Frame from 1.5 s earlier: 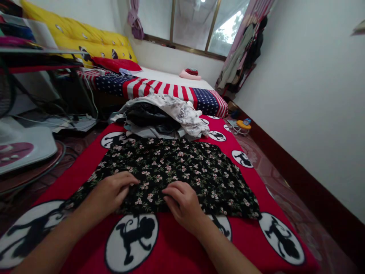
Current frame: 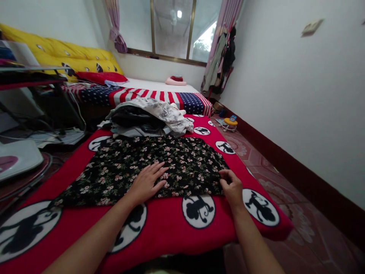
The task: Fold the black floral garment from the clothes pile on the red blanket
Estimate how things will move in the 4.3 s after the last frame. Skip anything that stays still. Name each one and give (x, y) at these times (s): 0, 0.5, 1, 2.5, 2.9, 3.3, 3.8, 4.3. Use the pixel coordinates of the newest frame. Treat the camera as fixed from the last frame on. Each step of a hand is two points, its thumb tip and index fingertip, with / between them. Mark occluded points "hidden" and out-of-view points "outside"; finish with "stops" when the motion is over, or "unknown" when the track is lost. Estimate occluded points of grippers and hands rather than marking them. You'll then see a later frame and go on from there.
black floral garment: (149, 167) (151, 168) (144, 166) (152, 160) stops
left hand: (165, 181)/(169, 169) (165, 181)/(169, 169) (166, 182)/(169, 169) (188, 183)/(193, 171) (192, 185)/(194, 170) (174, 181)/(177, 167) (80, 199)/(108, 184) (126, 153)/(130, 138)
right hand: (221, 179)/(219, 173) (216, 177)/(214, 174) (223, 180)/(219, 178) (187, 186)/(191, 169) (230, 187)/(231, 190) (177, 176)/(176, 163) (210, 187)/(198, 179) (169, 165)/(166, 164)

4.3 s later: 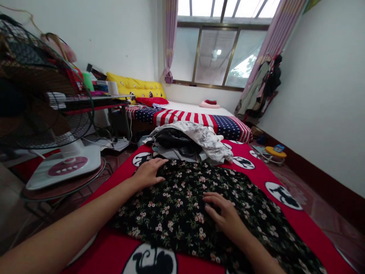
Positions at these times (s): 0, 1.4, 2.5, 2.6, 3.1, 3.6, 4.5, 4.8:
black floral garment: (194, 209) (193, 205) (178, 211) (178, 211) (182, 210) stops
left hand: (163, 177)/(168, 161) (161, 187)/(170, 186) stops
right hand: (208, 206)/(204, 203) (233, 171)/(230, 170) (206, 188)/(198, 190) (210, 188)/(203, 191) (256, 183)/(253, 183) (258, 156)/(256, 153) (245, 194)/(257, 200) (253, 182)/(253, 183)

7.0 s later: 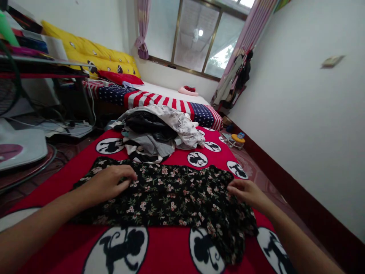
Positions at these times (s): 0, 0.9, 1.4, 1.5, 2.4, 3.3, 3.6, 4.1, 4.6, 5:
black floral garment: (165, 196) (163, 191) (163, 191) (163, 191) (163, 191) (163, 191) (163, 191) (168, 188) (161, 184) (155, 191)
left hand: (128, 182)/(135, 184) (183, 192)/(188, 181) (173, 198)/(173, 180) (156, 194)/(156, 178) (105, 159)/(105, 160) (155, 188)/(158, 174) (155, 189)/(157, 180) (153, 189)/(158, 184) (148, 170)/(161, 168) (148, 210)/(150, 202)
right hand: (227, 189)/(228, 193) (227, 174)/(220, 171) (188, 184)/(187, 171) (188, 184)/(187, 171) unknown

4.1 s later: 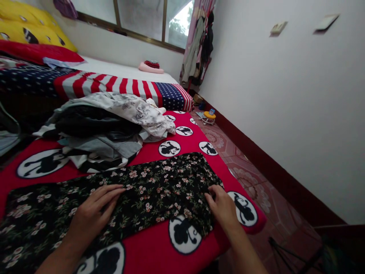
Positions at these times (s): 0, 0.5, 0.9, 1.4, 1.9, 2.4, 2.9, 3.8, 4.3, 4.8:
black floral garment: (128, 202) (106, 212) (112, 210) (117, 209) (125, 204) (128, 203) (135, 201) (150, 194) (151, 194) (175, 184)
left hand: (119, 199)/(125, 191) (97, 189)/(123, 175) (112, 229)/(117, 216) (68, 241)/(75, 227) unknown
right hand: (208, 192)/(208, 192) (155, 207)/(151, 201) (190, 186)/(178, 183) (189, 182)/(187, 182) (178, 160)/(179, 162) (178, 158)/(178, 156) (155, 197)/(159, 199) (75, 225)/(85, 190) (70, 214)/(68, 199) (183, 163)/(182, 155)

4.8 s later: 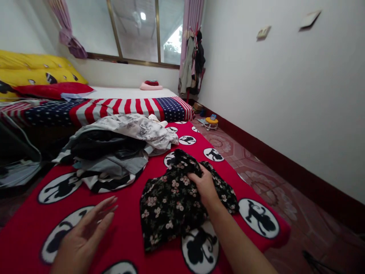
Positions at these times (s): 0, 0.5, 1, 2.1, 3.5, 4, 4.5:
black floral garment: (182, 196) (196, 197) (189, 199) (188, 198) hidden (207, 119) (199, 144)
right hand: (187, 174)/(186, 165) (222, 178)/(221, 169) (207, 164)/(207, 165) (193, 182)/(195, 170) unknown

